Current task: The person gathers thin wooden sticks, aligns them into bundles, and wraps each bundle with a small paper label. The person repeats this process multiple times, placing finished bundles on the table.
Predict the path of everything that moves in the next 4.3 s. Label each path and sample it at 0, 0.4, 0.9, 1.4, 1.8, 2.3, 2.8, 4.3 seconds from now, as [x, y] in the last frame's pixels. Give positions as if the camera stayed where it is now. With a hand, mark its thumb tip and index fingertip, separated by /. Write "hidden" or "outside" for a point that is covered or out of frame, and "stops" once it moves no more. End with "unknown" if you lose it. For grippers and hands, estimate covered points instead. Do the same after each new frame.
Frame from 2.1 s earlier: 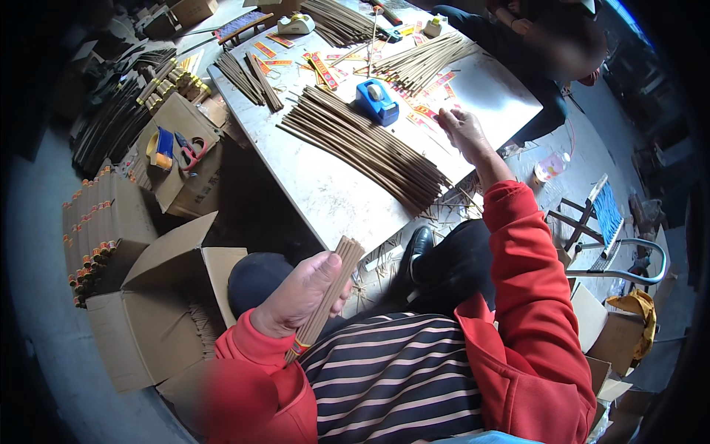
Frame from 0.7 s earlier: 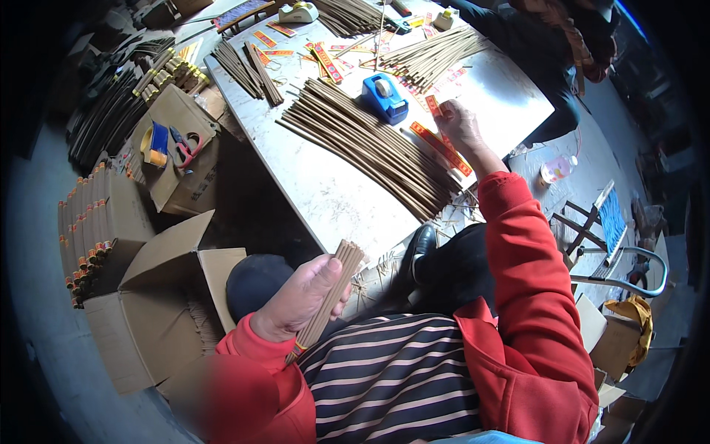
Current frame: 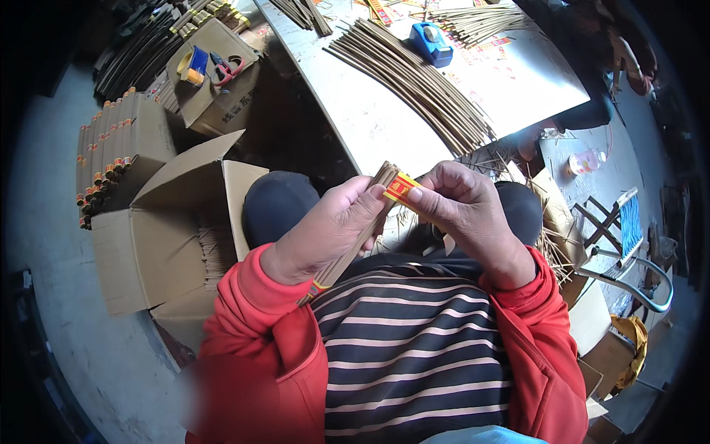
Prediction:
bundle of thin wooden sticks: [342, 258] [327, 280] [339, 278] [359, 265] [377, 259] [385, 257] [406, 206] [429, 234]
red and yellow paper label: [404, 188] [379, 208] [391, 200] [402, 194] [416, 195] [422, 195] [421, 205] [449, 233]
left hand: [381, 186]/[394, 199] [367, 210]/[390, 208] [373, 193]/[395, 214] [387, 184]/[404, 211] [402, 180]/[413, 208] [409, 182]/[418, 207] [411, 206]/[406, 183] [448, 231]/[423, 198]
right hand: [410, 192]/[417, 201] [382, 214]/[397, 219] [392, 209]/[409, 214] [406, 206]/[427, 210] [417, 206]/[440, 210] [423, 198]/[448, 192] [422, 215]/[426, 218] [452, 260]/[440, 225]

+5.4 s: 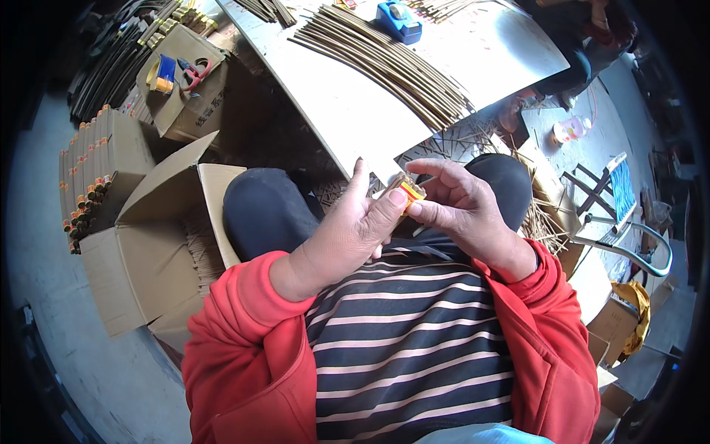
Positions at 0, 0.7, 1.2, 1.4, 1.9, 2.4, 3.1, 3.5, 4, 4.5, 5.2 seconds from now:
bundle of thin wooden sticks: [393, 194] [408, 194] [417, 191] [406, 188] [397, 198] [404, 213] [400, 233] [392, 243] [377, 255] [368, 261] [417, 300]
red and yellow paper label: [410, 193] [423, 198] [431, 196] [420, 190] [418, 195] [424, 210] [422, 229] [416, 227] [423, 251] [420, 256] [474, 201]
left hand: [403, 192]/[368, 166] [421, 193]/[379, 165] [431, 192]/[385, 160] [421, 192]/[375, 156] [410, 200]/[366, 159] [422, 215]/[379, 163] [420, 234]/[388, 179] [406, 231]/[394, 186] [383, 208]/[402, 189] [391, 205]/[413, 235] [464, 200]/[499, 241]
right hand: [412, 207]/[406, 167] [429, 211]/[429, 193] [437, 206]/[448, 201] [426, 200]/[450, 184] [420, 208]/[419, 214] [429, 227]/[412, 213] [425, 234]/[406, 209] [415, 241]/[399, 223] [417, 241]/[400, 229] [417, 250]/[403, 240] [475, 301]/[471, 261]

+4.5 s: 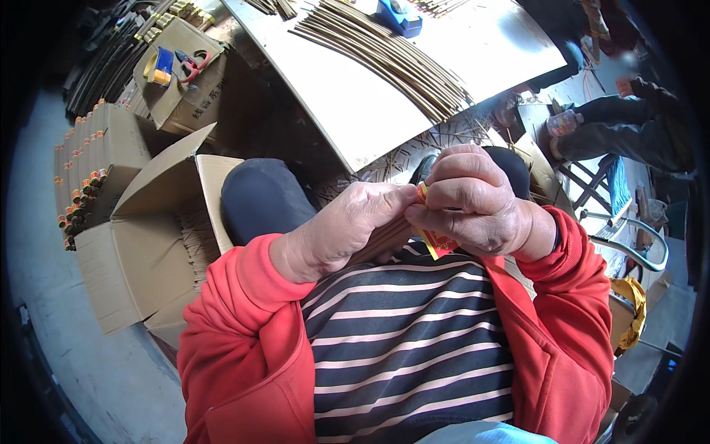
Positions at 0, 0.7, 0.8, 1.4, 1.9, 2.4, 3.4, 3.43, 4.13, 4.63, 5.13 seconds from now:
bundle of thin wooden sticks: [383, 239] [450, 259] [477, 254] hidden hidden [681, 181] [682, 223] [682, 225] [678, 281] [674, 225] [640, 126]
red and yellow paper label: [435, 233] [497, 165] [527, 165] hidden hidden [679, 191] [680, 232] [679, 236] [684, 253] [679, 188] [634, 96]
left hand: [406, 182]/[426, 213] [491, 160]/[518, 206] [514, 154]/[526, 197] unknown
right hand: [430, 227]/[418, 215] [500, 264]/[497, 220] [533, 304]/[534, 230] unknown

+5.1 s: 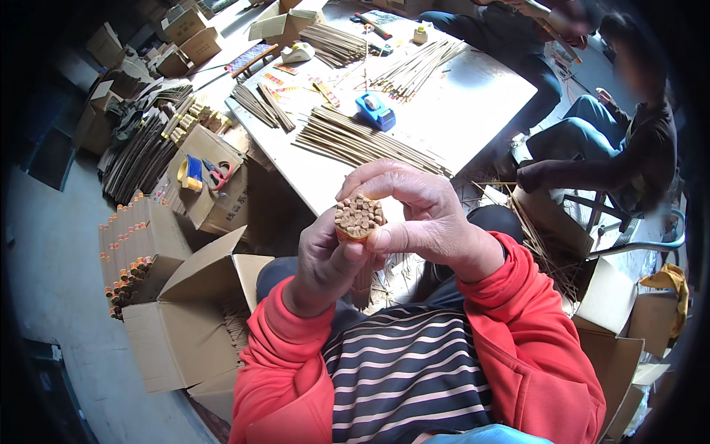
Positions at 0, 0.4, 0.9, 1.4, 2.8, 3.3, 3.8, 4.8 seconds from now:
bundle of thin wooden sticks: [362, 250] [243, 192] [226, 167] [229, 172] [212, 210] [214, 211] [217, 212] [210, 213]
red and yellow paper label: [356, 236] [219, 169] [216, 157] [222, 159] [208, 181] stops
left hand: [352, 253]/[380, 224] [202, 178]/[233, 161] [208, 159]/[224, 153] [215, 161]/[230, 159] [205, 181]/[216, 180] [209, 182]/[217, 179] [211, 182]/[220, 176] [202, 188]/[218, 179]
right hand: [372, 239]/[350, 205] [364, 101]/[365, 101] [337, 111]/[344, 110] [342, 118]/[345, 120] [211, 179]/[213, 175] [208, 182]/[211, 179] [212, 179]/[216, 175] [215, 183]/[221, 166]

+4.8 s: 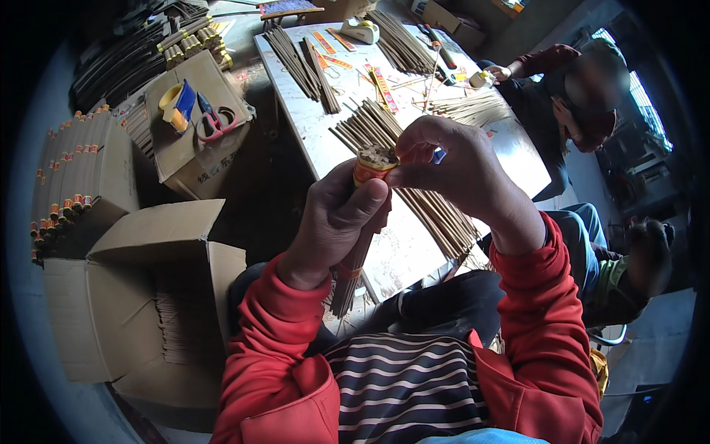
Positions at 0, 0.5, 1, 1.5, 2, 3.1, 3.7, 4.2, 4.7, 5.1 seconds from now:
bundle of thin wooden sticks: [358, 244] [365, 248] [357, 243] [288, 249] [366, 283] [606, 349] [604, 272] [616, 307] [567, 409] [560, 440]
red and yellow paper label: [373, 173] [381, 180] [365, 168] [225, 172] [264, 177] [590, 391] [558, 354] [573, 391] [558, 438] outside
left hand: [380, 184]/[392, 175] [353, 177]/[404, 185] [329, 163]/[384, 151] [184, 174]/[252, 151] [299, 167]/[314, 184] [583, 347]/[581, 339] [571, 337]/[562, 323] [652, 363]/[649, 281] [650, 372]/[657, 351] unknown
right hand: [388, 182]/[402, 151] [397, 191]/[390, 159] [403, 169]/[376, 128] [298, 303]/[307, 283] [353, 314]/[366, 285] [619, 371]/[622, 341] [587, 298]/[588, 280] [598, 347]/[592, 330] [529, 421]/[532, 399] outside/[524, 429]

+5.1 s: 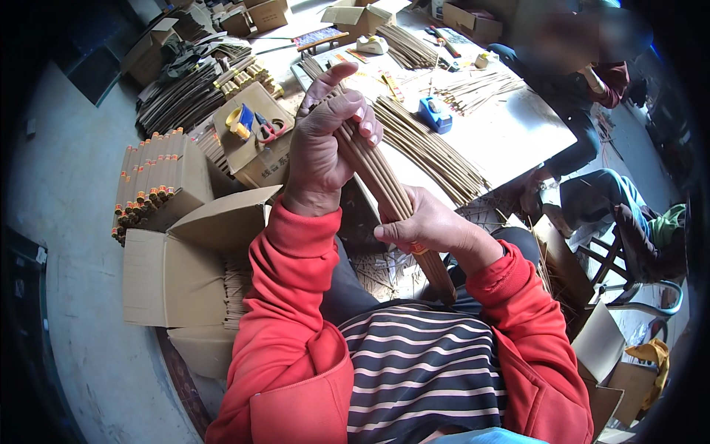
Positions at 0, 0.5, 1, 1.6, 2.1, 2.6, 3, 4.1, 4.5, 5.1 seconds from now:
bundle of thin wooden sticks: [388, 194] [392, 188] [393, 160] [413, 105] [393, 82] [392, 91] [414, 102] [488, 226] [418, 309] [415, 231]
red and yellow paper label: [448, 300] [444, 282] hidden hidden [407, 158] [405, 166] [422, 190] [379, 333] [368, 364] hidden
left hand: [356, 91]/[355, 70] [376, 94]/[369, 47] [382, 98]/[360, 70] [464, 14]/outside [422, 24]/[399, 1] [414, 42]/[391, 26] [463, 48]/[438, 54] [520, 237]/[506, 227] [471, 288]/[465, 281] [445, 218]/[441, 219]
right hand: [377, 231]/[388, 217] [370, 221]/[376, 195] [391, 185]/[401, 172] [376, 126]/[383, 96] [368, 106]/[372, 85] [361, 105]/[371, 74] [370, 129]/[377, 81] [524, 230]/[518, 136] [459, 246]/[459, 247] [430, 193]/[431, 197]

